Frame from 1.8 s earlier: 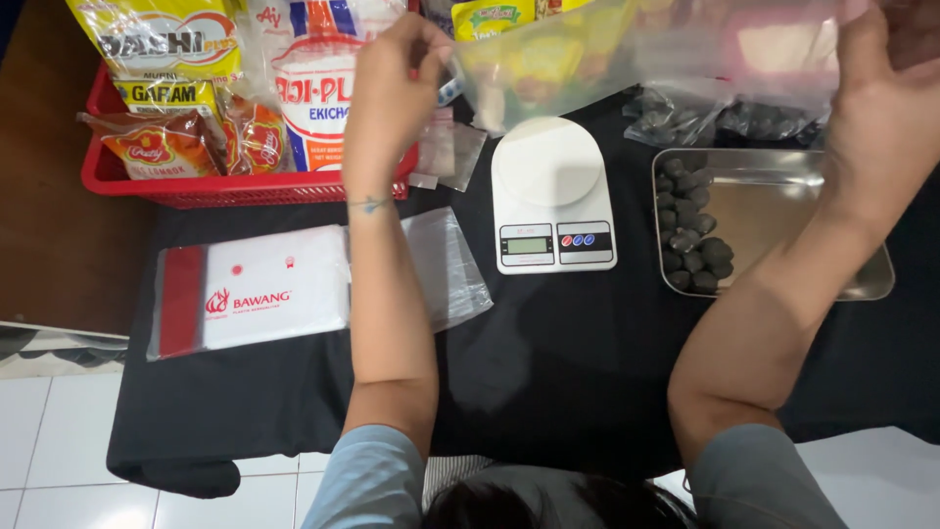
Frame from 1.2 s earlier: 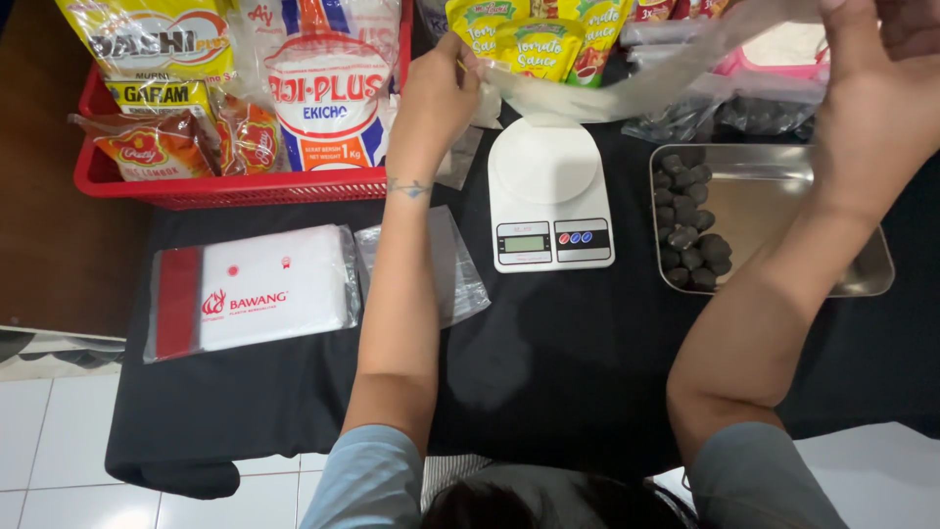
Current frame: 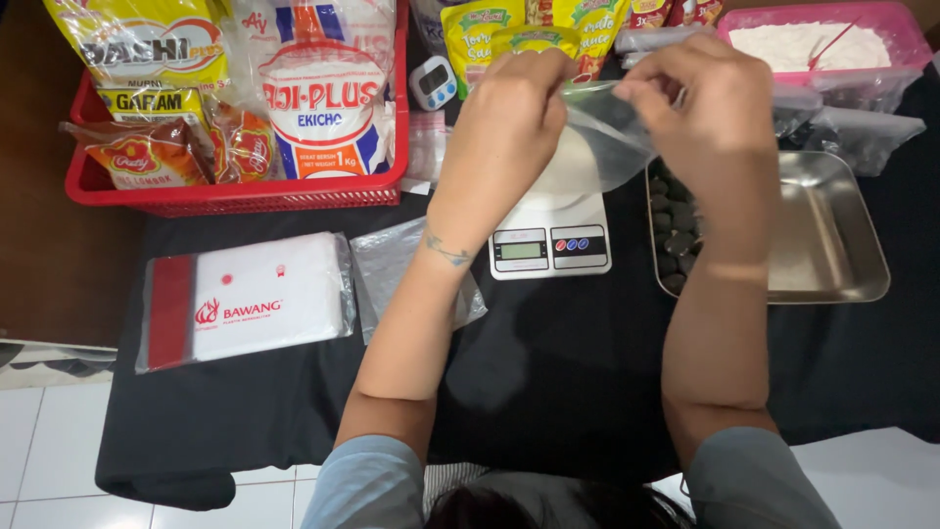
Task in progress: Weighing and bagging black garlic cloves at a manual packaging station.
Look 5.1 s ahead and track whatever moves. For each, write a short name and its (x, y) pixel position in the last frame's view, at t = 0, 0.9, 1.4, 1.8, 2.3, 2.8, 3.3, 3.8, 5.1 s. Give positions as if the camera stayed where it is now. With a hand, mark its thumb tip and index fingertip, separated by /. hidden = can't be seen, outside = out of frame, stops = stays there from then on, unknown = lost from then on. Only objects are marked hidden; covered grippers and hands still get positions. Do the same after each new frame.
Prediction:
clear plastic bag: (602, 135) (603, 97) (598, 58) (611, 31) (616, 76) (610, 65) (614, 38) (613, 45) (647, 67)
left hand: (546, 103)/(566, 87) (549, 84)/(552, 64) (539, 39)/(533, 46) (558, 40)/(563, 24) (557, 45)/(553, 60) (562, 62)/(541, 28) (534, 46)/(546, 50) (530, 29)/(525, 3) (579, 71)/(591, 64)
right hand: (615, 86)/(622, 83) (672, 63)/(659, 60) (675, 36)/(671, 24) (670, 37)/(649, 22) (702, 39)/(712, 5) (634, 72)/outside (697, 35)/(706, 46) (711, 17)/outside (720, 23)/outside

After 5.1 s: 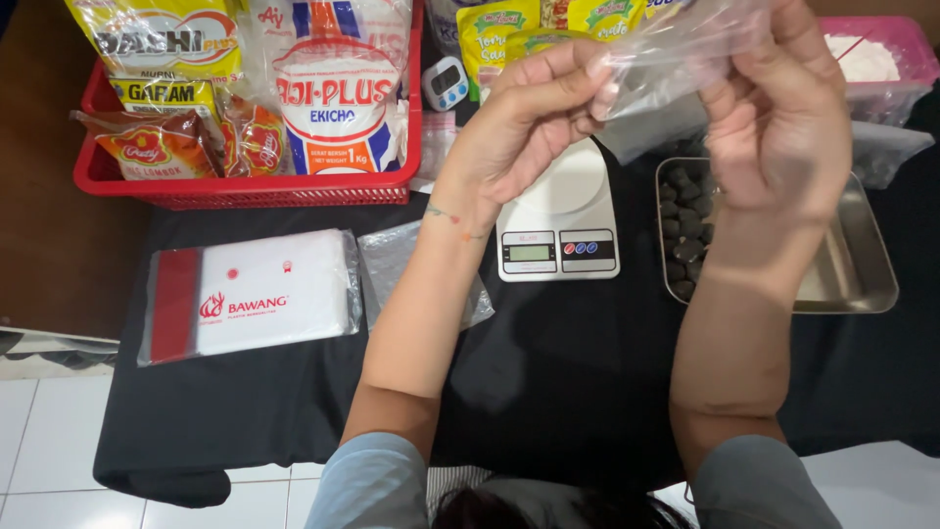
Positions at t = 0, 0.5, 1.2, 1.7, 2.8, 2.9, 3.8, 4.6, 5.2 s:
clear plastic bag: (668, 73) (645, 83) (637, 49) (646, 64) (634, 47) (643, 46) (560, 161) (564, 186) (575, 169)
left hand: (601, 75)/(612, 68) (573, 29)/(562, 60) (557, 46)/(548, 36) (536, 88)/(554, 65) (557, 16)/(552, 21) (567, 9)/(557, 12) (527, 179)/(525, 170) (539, 183)/(545, 182) (541, 197)/(539, 177)
right hand: (742, 32)/outside (721, 58)/(720, 8) (721, 7)/(736, 21) (738, 12)/(742, 51) (727, 19)/(720, 1) (746, 13)/outside (597, 193)/(594, 185) (620, 192)/(620, 177) (607, 200)/(623, 186)

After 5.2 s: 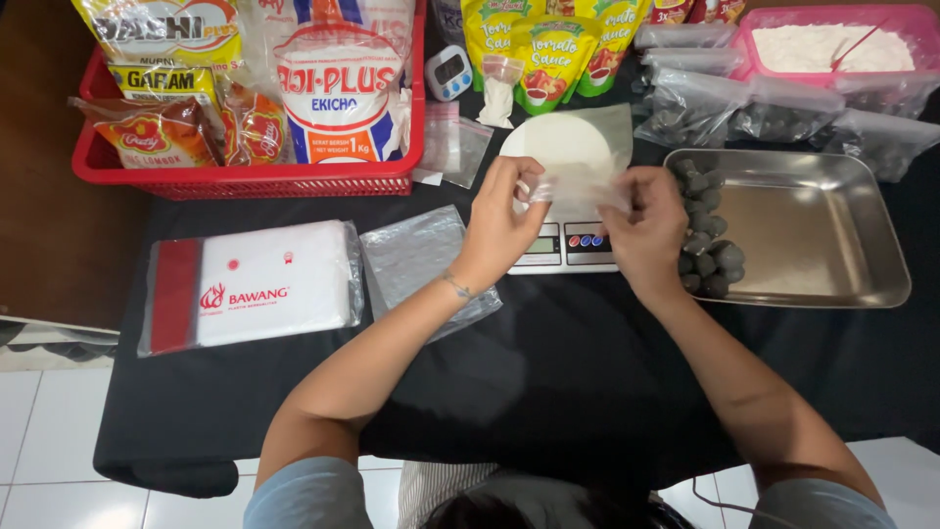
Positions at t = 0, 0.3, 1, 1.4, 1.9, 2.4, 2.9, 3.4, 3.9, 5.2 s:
clear plastic bag: (577, 165) (579, 181) (575, 172) (582, 188) (575, 194) (578, 174) (584, 181) (578, 182) (589, 184) (588, 195)
left hand: (543, 193)/(540, 173) (530, 204)/(545, 186) (537, 182)/(541, 170) (551, 204)/(559, 187) (543, 186)/(545, 189) (543, 195)/(538, 185) (532, 200)/(543, 193) (525, 207)/(534, 195) (550, 207)/(550, 205) (548, 194)/(553, 193)
right hand: (609, 196)/(626, 182) (617, 181)/(619, 203) (622, 190)/(609, 192) (613, 189)/(615, 177) (618, 194)/(615, 197) (587, 209)/(617, 202) (635, 180)/(638, 193) (631, 179)/(628, 207) (633, 170)/(654, 206) (638, 195)/(634, 170)

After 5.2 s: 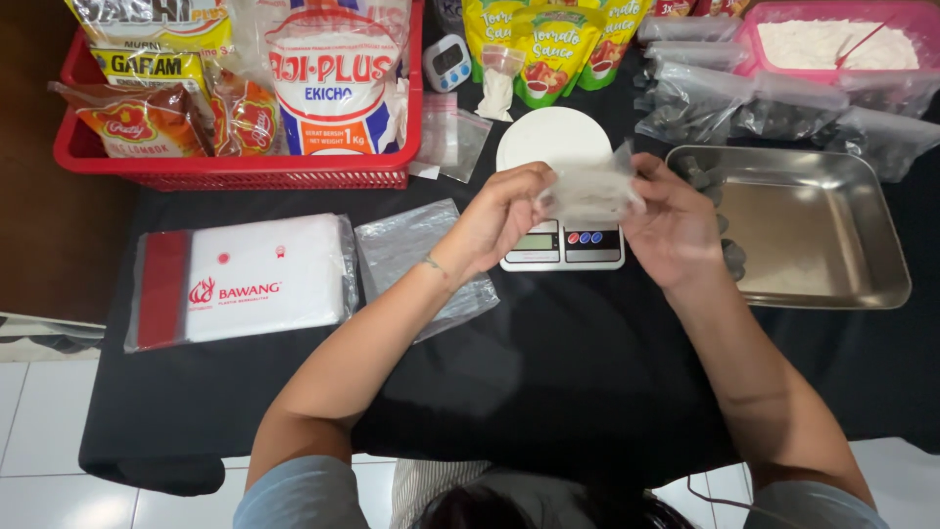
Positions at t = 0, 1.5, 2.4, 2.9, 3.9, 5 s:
clear plastic bag: (589, 188) (587, 180) (576, 172) (597, 173) (588, 189) (582, 182)
left hand: (549, 187)/(554, 186) (524, 202)/(556, 175) (533, 181)/(541, 173) (561, 193)/(567, 184) (550, 190)/(562, 183) (530, 194)/(536, 177)
right hand: (640, 189)/(636, 164) (643, 197)/(623, 195) (632, 176)/(633, 186) (659, 180)/(645, 161) (623, 189)/(625, 169) (643, 187)/(637, 176)

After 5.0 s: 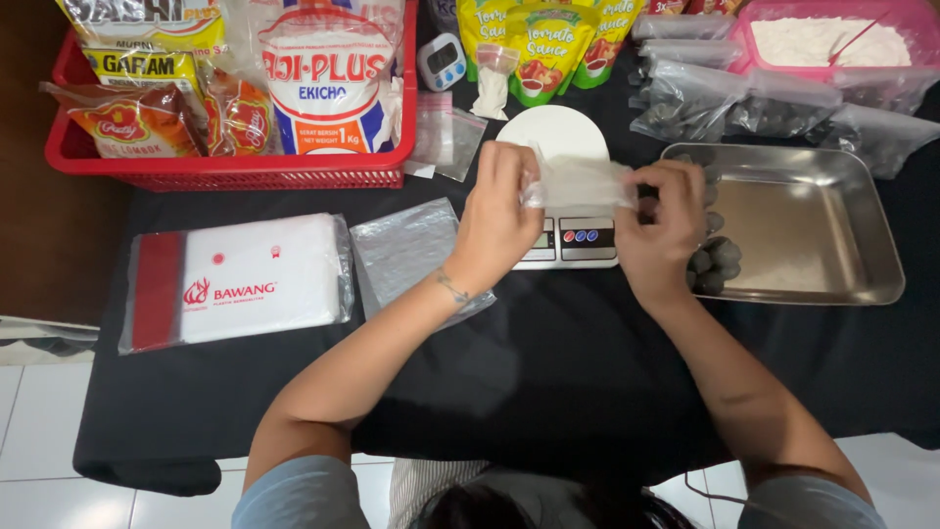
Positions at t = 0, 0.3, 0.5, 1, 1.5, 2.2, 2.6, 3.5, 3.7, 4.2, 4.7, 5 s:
clear plastic bag: (579, 181) (590, 195) (590, 200) (611, 199) (574, 182) (567, 175) (563, 164) (564, 159) stops
left hand: (527, 193)/(533, 177) (527, 212)/(552, 190) (524, 203)/(552, 193) (575, 220)/(584, 238) (533, 179)/(564, 164) (530, 188)/(562, 153) (544, 186)/(556, 150) (541, 187)/(550, 144) (540, 186)/(552, 147) (537, 181)/(540, 131) stops
right hand: (640, 186)/(634, 175) (647, 184)/(625, 199) (650, 183)/(625, 201) (650, 160)/(653, 177) (596, 188)/(572, 180) (599, 193)/(580, 154) (592, 183)/(575, 158) (570, 186)/(574, 159) (575, 186)/(589, 157) (581, 186)/(596, 151) stops

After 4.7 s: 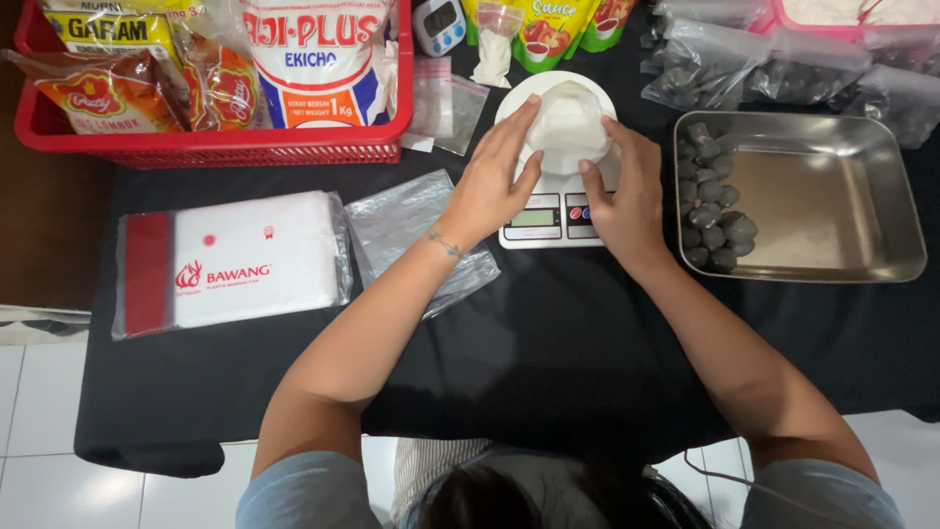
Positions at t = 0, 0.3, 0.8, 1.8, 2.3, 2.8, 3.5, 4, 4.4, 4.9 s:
black garlic clove: hidden hidden hidden hidden hidden (740, 153) (740, 153) (748, 156) (749, 161) (764, 128)
right hand: (586, 162)/(608, 124) (586, 162)/(608, 124) (589, 158)/(614, 120) (754, 91)/(756, 85) (757, 156)/(725, 134) (748, 166)/(745, 142) (768, 176)/(741, 144) (762, 178)/(748, 145) (762, 186)/(748, 148) (752, 140)/(761, 118)

